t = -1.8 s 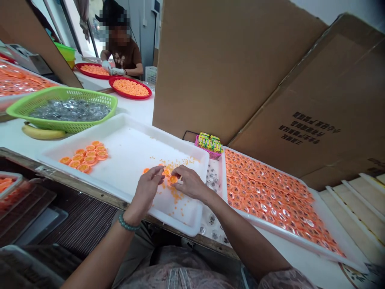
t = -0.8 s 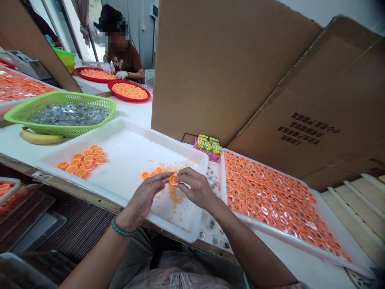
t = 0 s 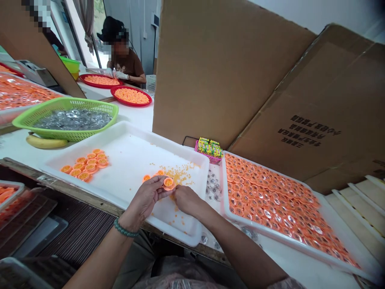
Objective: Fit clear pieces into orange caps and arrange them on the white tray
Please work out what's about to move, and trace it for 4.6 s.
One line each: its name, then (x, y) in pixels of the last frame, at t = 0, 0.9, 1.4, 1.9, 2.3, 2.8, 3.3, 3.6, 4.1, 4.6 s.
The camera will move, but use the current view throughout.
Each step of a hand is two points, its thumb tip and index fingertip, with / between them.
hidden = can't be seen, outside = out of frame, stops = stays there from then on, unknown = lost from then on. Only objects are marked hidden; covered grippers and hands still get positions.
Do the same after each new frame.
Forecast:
orange plastic cap: (168, 183) (172, 190) (172, 193) (172, 188) (183, 180) (176, 191) (183, 198) stops
left hand: (167, 179)/(169, 179) (174, 185)/(173, 186) (175, 187)/(174, 185) (172, 183)/(172, 175) (170, 179)/(171, 176) (174, 188)/(178, 185) (188, 196)/(187, 193) (187, 193)/(184, 195) (188, 191)/(186, 192) (187, 191)/(186, 192)
right hand: (177, 198)/(177, 201) (176, 186)/(172, 188) (175, 184)/(172, 185) (176, 191)/(170, 187) (186, 184)/(182, 178) (178, 194)/(173, 184) (211, 224)/(205, 218) (210, 218)/(205, 217) (214, 232)/(212, 232) (214, 223)/(212, 215)

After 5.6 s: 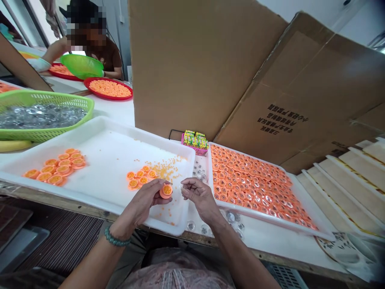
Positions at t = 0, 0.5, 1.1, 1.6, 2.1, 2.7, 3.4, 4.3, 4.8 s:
orange plastic cap: (166, 190) (167, 192) (165, 189) (166, 189) (165, 189) (166, 189) (168, 193) (174, 197) (223, 168)
clear round plastic piece: (184, 187) (174, 187) (167, 187) (167, 188) (165, 188) (166, 188) (168, 192) (175, 195) (223, 168)
left hand: (167, 182)/(170, 185) (166, 182)/(171, 187) (173, 190)/(173, 189) (173, 189)/(172, 188) (175, 192)/(176, 188) (172, 191)/(168, 180) (175, 198)/(175, 190) (181, 203)/(172, 180) (179, 195)/(171, 178)
right hand: (183, 191)/(182, 185) (176, 190)/(172, 185) (172, 187)/(169, 185) (171, 196)/(166, 186) (171, 196)/(165, 184) (176, 192)/(170, 183) (173, 193)/(171, 196) (173, 202)/(173, 193) (225, 167)/(223, 168)

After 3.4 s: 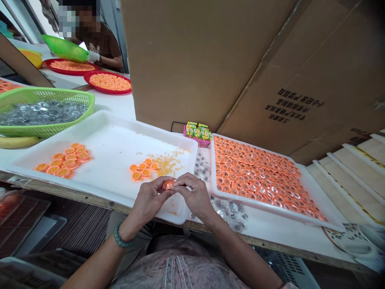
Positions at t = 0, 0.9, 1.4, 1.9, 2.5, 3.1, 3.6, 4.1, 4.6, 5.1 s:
orange plastic cap: (168, 185) (176, 188) (226, 159) hidden hidden hidden hidden hidden hidden hidden
clear round plastic piece: (168, 184) (176, 186) (226, 159) hidden hidden hidden hidden hidden hidden hidden
orange plastic cap: hidden hidden hidden hidden (159, 163) (163, 163) (174, 181) (172, 184) stops
left hand: (176, 189)/(176, 181) (182, 194)/(174, 172) (180, 186)/(173, 170) (170, 178)/(164, 174) (181, 190)/(177, 197) (160, 175)/(161, 174) (173, 179)/(176, 174) (176, 184)/(176, 177) (174, 181)/(173, 176) (172, 179)/(172, 174)
right hand: (173, 185)/(171, 187) (174, 193)/(174, 184) (228, 157)/(226, 159) (235, 154)/(235, 158) (160, 167)/(156, 163) (164, 166)/(160, 164) (177, 185)/(167, 170) (203, 202)/(196, 201) (202, 204)/(195, 200) (202, 210)/(200, 212)

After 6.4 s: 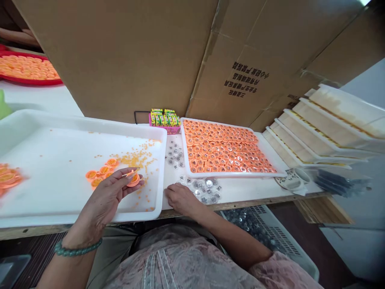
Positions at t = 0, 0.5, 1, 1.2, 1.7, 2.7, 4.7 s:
clear round plastic piece: hidden (163, 181) (144, 177) (143, 174) (137, 172) (129, 178) hidden
left hand: (135, 174)/(135, 170) (134, 175)/(137, 169) (132, 174)/(137, 168) (130, 174)/(136, 168) (138, 179)/(141, 167) (130, 177)/(130, 172) (144, 183)/(142, 177)
right hand: (170, 198)/(167, 196) (165, 182)/(165, 177) (145, 179)/(149, 172) (145, 176)/(150, 172) (141, 175)/(139, 174) (135, 174)/(135, 174) (207, 137)/(210, 141)

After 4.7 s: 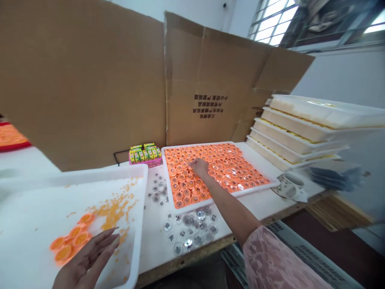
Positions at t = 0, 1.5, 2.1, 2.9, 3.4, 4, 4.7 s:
orange plastic cap: hidden (86, 237) (88, 240) (97, 243) stops
clear round plastic piece: hidden hidden hidden hidden (159, 232) (142, 226) (120, 229)
left hand: (114, 242)/(116, 231) (82, 235)/(91, 225) (82, 240)/(92, 228) (98, 236)/(100, 233) (98, 236)/(101, 233) (97, 237)/(102, 233) (92, 234)/(105, 230)
right hand: (190, 162)/(194, 166) (91, 240)/(77, 235) (135, 219)/(129, 219) (169, 229)/(164, 229) (159, 236)/(153, 226) (141, 228)/(140, 221) (118, 230)/(119, 220)

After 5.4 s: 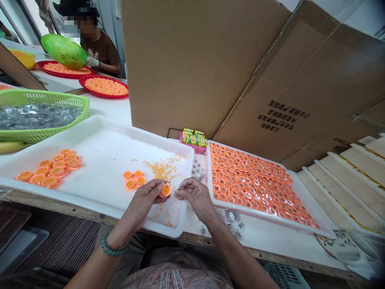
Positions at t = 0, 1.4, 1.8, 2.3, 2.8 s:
clear round plastic piece: (177, 193) (178, 193) (173, 194) (167, 188) (167, 191)
right hand: (178, 191)/(181, 186) (179, 193)/(178, 187) (174, 192)/(177, 188) (168, 190)/(169, 185) (166, 187)/(168, 186)

